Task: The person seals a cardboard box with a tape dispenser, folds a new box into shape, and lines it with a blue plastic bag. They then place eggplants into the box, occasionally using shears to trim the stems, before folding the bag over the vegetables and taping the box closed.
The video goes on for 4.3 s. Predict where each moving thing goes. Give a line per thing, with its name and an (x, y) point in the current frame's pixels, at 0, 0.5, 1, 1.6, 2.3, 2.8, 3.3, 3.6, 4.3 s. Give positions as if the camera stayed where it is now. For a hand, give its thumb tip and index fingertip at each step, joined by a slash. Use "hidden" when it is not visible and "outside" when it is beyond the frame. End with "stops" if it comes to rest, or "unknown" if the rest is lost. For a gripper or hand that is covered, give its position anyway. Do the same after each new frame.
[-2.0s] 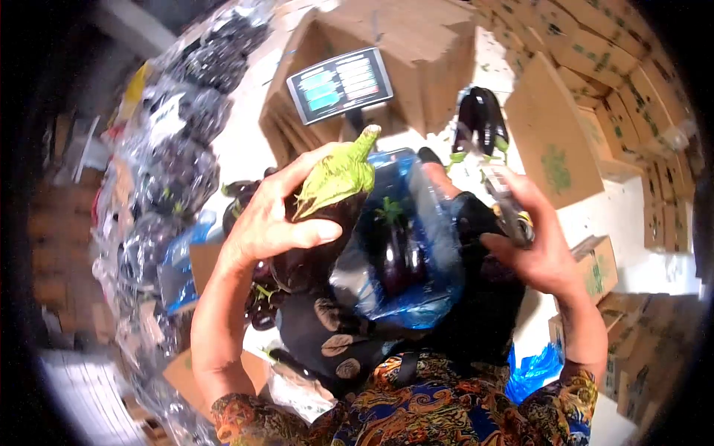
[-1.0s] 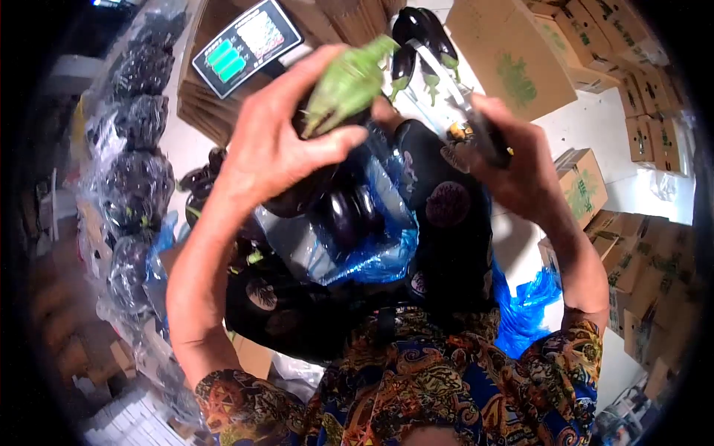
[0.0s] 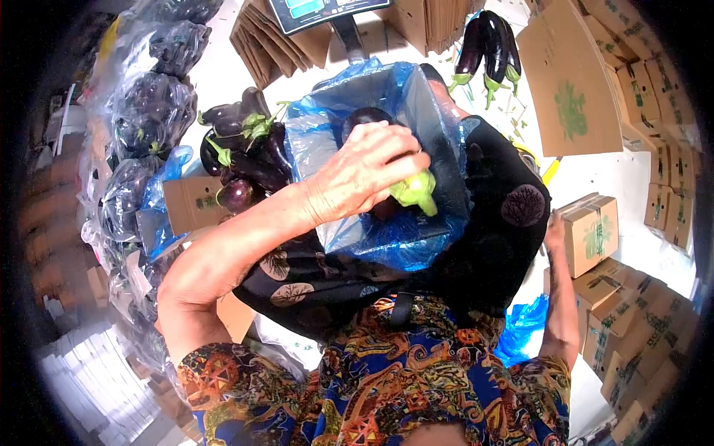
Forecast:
cardboard box with blue liner: (379, 167) (379, 167) (379, 167) (379, 167) (379, 167) (379, 167) (379, 157) (378, 157) (367, 158)
blue plastic liner bag: (379, 167) (379, 167) (379, 167) (379, 167) (379, 167) (379, 167) (375, 156) (375, 158) (365, 154)
plump dark eggplant: (379, 156) (360, 142) (416, 132) (396, 141) (386, 147) (388, 139) (388, 139) (388, 139) (400, 142)
glossy dark eggplant: hidden hidden (383, 174) (382, 172) (378, 174) (360, 166) (360, 167) (363, 173) (368, 169)
left hand: (399, 193)/(422, 161) (370, 173)/(395, 159) (364, 158)/(378, 140) (358, 155)/(373, 147) (348, 159)/(359, 152) (327, 156)/(342, 138) (321, 145)/(335, 130) (334, 140)/(344, 129) (426, 201)/(428, 195)
right hand: (537, 218)/(552, 208) (384, 101)/(366, 112) (386, 103)/(403, 85) (355, 132)/(406, 97) (388, 140)/(395, 99) (399, 104)/(400, 77) (432, 95)/(434, 74) (428, 102)/(427, 84) (393, 114)/(388, 102)

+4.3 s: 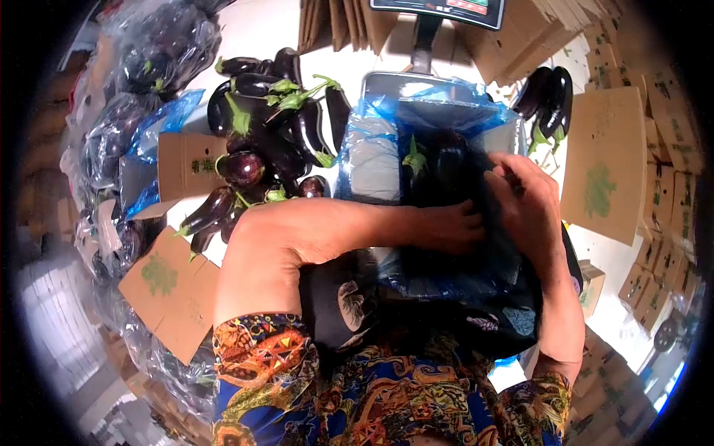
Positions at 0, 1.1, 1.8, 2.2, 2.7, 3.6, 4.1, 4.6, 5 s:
glossy dark eggplant: (417, 187) (417, 187) (417, 187) (433, 206) (439, 206) (549, 199) (542, 208) (178, 270) (242, 304)
dark eggplant with a brown scar: hidden (247, 295) (273, 301) (283, 301) (284, 304) (409, 211) (414, 196) (419, 193) (424, 191)
left hand: (464, 246)/(466, 240) (213, 277)/(216, 267) (253, 289)/(255, 283) (262, 277)/(258, 273) (272, 279)/(263, 268) (416, 147)/(390, 87) (436, 170)/(421, 138) (266, 213)/(242, 126) (252, 296)/(239, 290)
right hand: (500, 177)/(500, 162) (448, 209)/(447, 191) (443, 211)/(446, 194) (429, 202)/(437, 182) (444, 187)/(446, 181) (581, 166)/(554, 133) (566, 174)/(538, 135) (335, 171)/(337, 148) (434, 205)/(449, 173)

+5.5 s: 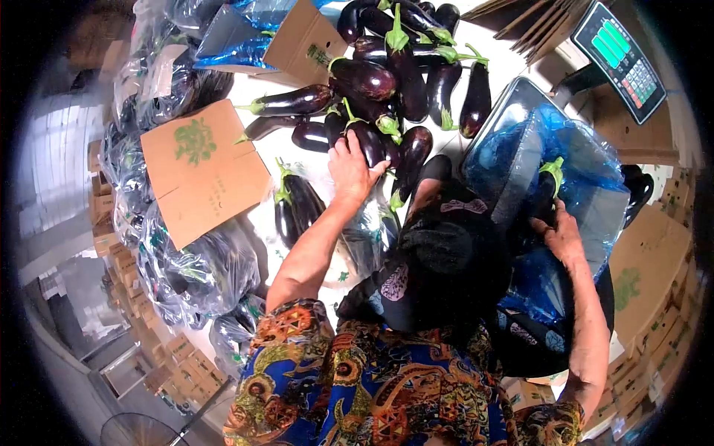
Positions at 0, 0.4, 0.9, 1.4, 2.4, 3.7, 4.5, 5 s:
cardboard box with blue liner: (554, 212) (554, 212) (554, 212) (554, 212) (554, 212) (568, 217) (545, 216) (541, 204)
blue plastic liner bag: (552, 210) (552, 210) (552, 210) (552, 210) (552, 210) (566, 214) (545, 211) (541, 202)
curved purple eggplant: (367, 145) (363, 146) (352, 144) (410, 96) (538, 227) (545, 219) hidden hidden
stout purple eggplant: (363, 78) (363, 78) (363, 78) (363, 78) (363, 78) (363, 78) (386, 76) (360, 100)
long slender purple eggplant: (336, 128) (336, 128) (336, 128) (336, 128) (336, 128) (336, 128) (336, 128) (346, 147)
left hand: (384, 162)/(350, 132) (379, 163)/(337, 142) (340, 156)/(349, 141) (412, 104)/(433, 71) (560, 246)/(570, 206) (535, 265)/(548, 265) (399, 59)/(377, 41) (357, 143)/(334, 136)
right hand: (537, 220)/(552, 203) (540, 212)/(556, 194) (549, 213)/(559, 199) (590, 203)/(596, 191) (610, 216)/(615, 212) (633, 231)/(639, 215) (591, 218)/(595, 201) (559, 202)/(561, 187)

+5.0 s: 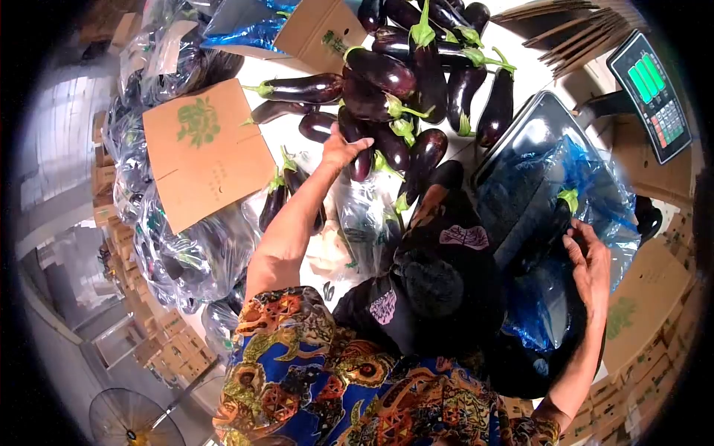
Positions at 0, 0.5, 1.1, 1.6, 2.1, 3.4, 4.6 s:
cardboard box with blue liner: (552, 234) (547, 250) (547, 261) stops
blue plastic liner bag: (552, 232) (548, 244) (548, 261) stops
metal shears: hidden hidden hidden (516, 338) (516, 343) (529, 347) hidden
long slender purple eggplant: (356, 143) (316, 216) (588, 368) (609, 371) (600, 360) (600, 297) (558, 257)
left hand: (368, 140)/(344, 129) (289, 210)/(339, 197) (605, 424)/(587, 309) (614, 388)/(601, 333) (606, 377)/(595, 326) (611, 309)/(605, 277) (586, 251)/(589, 215)
right hand: (571, 239)/(576, 222) (587, 255)/(593, 235) (630, 352)/(646, 351) (534, 330)/(534, 334) (510, 339)/(511, 347) (522, 344)/(522, 346) (519, 338)/(517, 336)

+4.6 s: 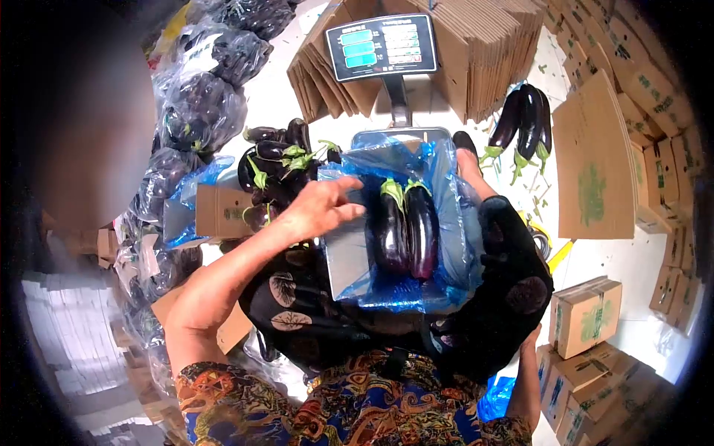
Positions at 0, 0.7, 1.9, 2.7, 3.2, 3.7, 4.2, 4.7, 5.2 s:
blue plastic liner bag: (402, 229) (401, 226) (399, 239) (408, 245) (410, 258) (412, 229) (401, 219) (407, 224) (406, 218)
left hand: (359, 211)/(356, 189) (342, 181)/(343, 168) (334, 201)/(338, 177) (357, 295)/(365, 249) (372, 255)/(378, 254) (380, 271)/(391, 210) (403, 175)/(414, 168) (366, 181)/(381, 169) (385, 190)/(402, 175)
right hand: (528, 310)/(529, 310) (500, 190)/(507, 178) (463, 227)/(474, 224) (457, 285)/(475, 279) (466, 274)/(466, 287) (466, 237)/(463, 229) (423, 243)/(423, 230) (393, 184)/(400, 182) (405, 222)/(412, 211)

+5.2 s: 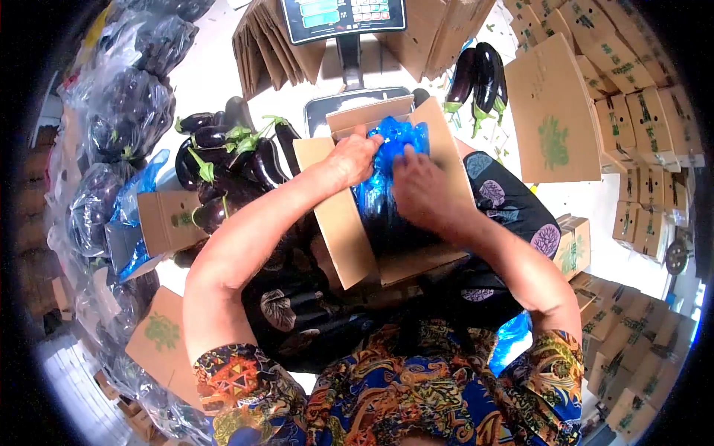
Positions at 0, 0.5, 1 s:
cardboard box with blue liner: (388, 195) (386, 195) (381, 175)
left hand: (363, 157)/(379, 139) (358, 116)/(363, 98) (386, 159)/(381, 119)
right hand: (394, 188)/(399, 176) (386, 209)/(387, 173) (390, 229)/(394, 209)

